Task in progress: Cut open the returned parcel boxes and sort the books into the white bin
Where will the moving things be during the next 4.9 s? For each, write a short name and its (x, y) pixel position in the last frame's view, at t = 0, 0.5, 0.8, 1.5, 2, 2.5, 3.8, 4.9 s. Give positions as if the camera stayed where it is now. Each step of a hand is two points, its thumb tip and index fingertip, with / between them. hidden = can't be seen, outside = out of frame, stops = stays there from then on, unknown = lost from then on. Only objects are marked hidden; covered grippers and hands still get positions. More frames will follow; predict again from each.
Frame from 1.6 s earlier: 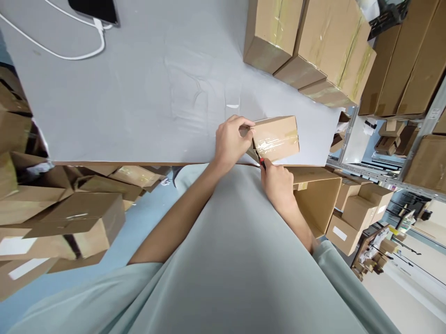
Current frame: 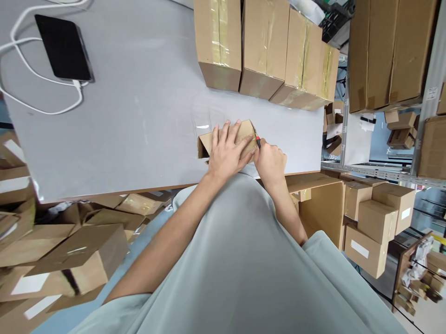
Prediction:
small cardboard parcel box: (231, 142) (236, 152) (237, 149) (237, 147) (237, 146) (236, 148) (209, 155) (215, 153)
red and black utility knife: (259, 142) (269, 163) (283, 163) (296, 160) (304, 164) (295, 174) (276, 169) (310, 261)
left hand: (254, 150)/(255, 140) (256, 155)/(260, 151) (256, 151)/(258, 147) (254, 151)/(255, 146) (253, 150)/(255, 145) (253, 152)/(255, 146) (176, 156)/(156, 132) (164, 157)/(176, 157)
right hand: (260, 150)/(260, 148) (267, 162)/(267, 163) (270, 166)/(268, 166) (265, 164)/(263, 162) (265, 163)/(264, 160) (265, 168)/(264, 165) (270, 161)/(269, 161) (252, 150)/(249, 148)

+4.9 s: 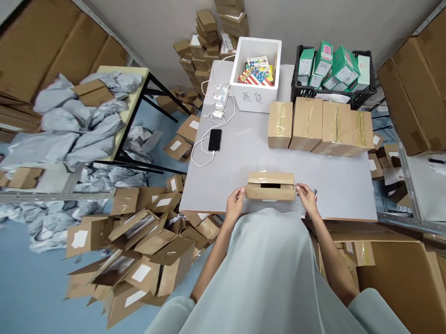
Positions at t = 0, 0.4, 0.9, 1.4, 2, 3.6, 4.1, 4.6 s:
small cardboard parcel box: (270, 187) (270, 191) (270, 191) (270, 188) (271, 191) hidden (292, 185) (292, 185)
translucent white wrapping sheet: hidden (271, 187) (271, 187) (271, 187) (271, 187) hidden hidden (269, 209)
left hand: (244, 188)/(247, 189) (249, 203)/(246, 197) (249, 211)/(249, 197) (260, 193)/(263, 181) (237, 190)/(238, 179) unknown
right hand: (297, 186)/(295, 185) (289, 178)/(287, 177) (288, 170)/(291, 167) (278, 192)/(277, 185) (301, 192)/(302, 186) unknown

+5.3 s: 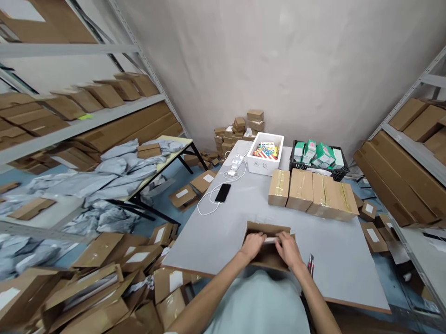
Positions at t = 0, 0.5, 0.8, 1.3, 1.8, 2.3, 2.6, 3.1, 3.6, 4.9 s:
blue, white and yellow book: hidden hidden hidden hidden (207, 246) (224, 245) (222, 246) (211, 248) (210, 248) (221, 254)
translucent white wrapping sheet: (270, 240) (259, 225) (250, 231) (209, 238) (176, 241) (178, 239) (186, 239) (197, 247) (195, 243) (213, 252)
left hand: (260, 240)/(265, 241) (255, 237)/(258, 235) (248, 246)/(252, 246) (210, 245)/(227, 252) (194, 247)/(214, 251) (173, 234)/(186, 237) (192, 240)/(194, 229) (206, 253)/(216, 256) (210, 286)/(224, 256) (213, 260)/(218, 253)
right hand: (277, 238)/(275, 235) (276, 244)/(278, 234) (268, 246)/(268, 245) (243, 248)/(253, 236) (208, 257)/(216, 248) (235, 253)/(244, 245) (233, 255)/(241, 247) (230, 257)/(246, 243) (208, 266)/(223, 249) (239, 259)/(241, 253)

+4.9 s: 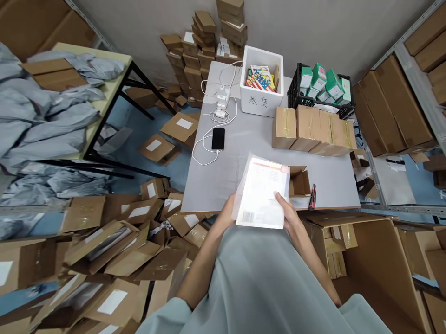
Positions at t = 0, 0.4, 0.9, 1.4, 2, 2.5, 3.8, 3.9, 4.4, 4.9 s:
blue, white and yellow book: (263, 192) (259, 191) (237, 185) (249, 185) (250, 183) (250, 182) (244, 177) (245, 176) (248, 178) (274, 174)
translucent white wrapping sheet: (261, 191) (259, 192) (309, 176) (312, 183) (293, 179) (284, 183) (283, 179) stops
left hand: (254, 198)/(251, 193) (258, 196)/(253, 186) (239, 184)/(232, 180) (263, 186)/(246, 164) (290, 179)/(287, 185) (261, 177)/(261, 177) (242, 180)/(237, 182) (241, 179)/(236, 179) (246, 187)/(236, 190) (269, 203)/(274, 201)
right hand: (275, 194)/(270, 190) (269, 192)/(272, 195) (322, 186)/(323, 178) (323, 190)/(322, 186) (288, 197)/(298, 177) (284, 180)/(288, 181) (271, 192)/(270, 184) (265, 190)/(267, 179) (271, 188)/(272, 177) (271, 193)/(265, 192)

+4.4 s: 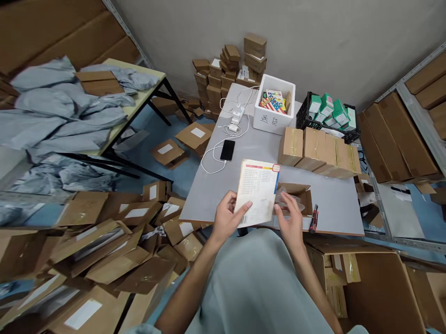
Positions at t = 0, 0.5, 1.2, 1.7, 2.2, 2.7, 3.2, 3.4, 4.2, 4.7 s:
blue, white and yellow book: (256, 193) (281, 192) (275, 205) (275, 202) (271, 210) (266, 215) (268, 214) (271, 213) (272, 219) (278, 226)
left hand: (253, 201)/(242, 203) (273, 220)/(278, 219) (259, 205)/(261, 206) (252, 203)/(255, 198) (250, 210)/(252, 209) (247, 210)/(248, 211) (248, 211)/(253, 211) (251, 213)/(257, 215) (251, 215)/(257, 217) (255, 217)/(261, 217)
right hand: (276, 205)/(277, 194) (276, 210)/(269, 208) (287, 206)/(281, 203) (280, 210)/(276, 209) (283, 220)/(279, 209) (277, 234)/(272, 221) (278, 230)/(276, 216) (279, 230)/(279, 214) (280, 235)/(280, 220) (281, 239)/(276, 234)

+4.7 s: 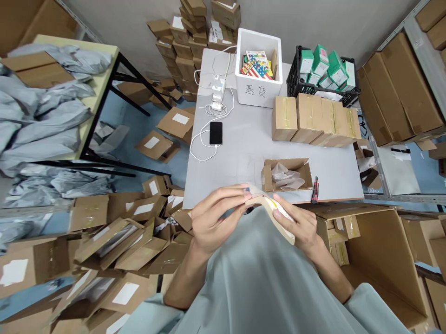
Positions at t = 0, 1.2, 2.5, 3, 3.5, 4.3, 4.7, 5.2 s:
blue, white and yellow book: (270, 206) (279, 212) (270, 202) (257, 191) (259, 173) (255, 169) (255, 177) (258, 188)
left hand: (248, 199)/(252, 198) (256, 210)/(267, 213) (247, 186)/(257, 186) (263, 189)/(264, 190) (248, 178)/(245, 177) (264, 189)/(264, 174) (243, 178)/(245, 178) (241, 181)/(241, 183)
right hand: (280, 216)/(272, 213) (287, 222)/(282, 215) (286, 196)/(284, 190) (275, 170)/(274, 158) (273, 176)/(271, 166) (257, 177)/(255, 174) (269, 175)/(263, 174) (270, 184)/(271, 184)

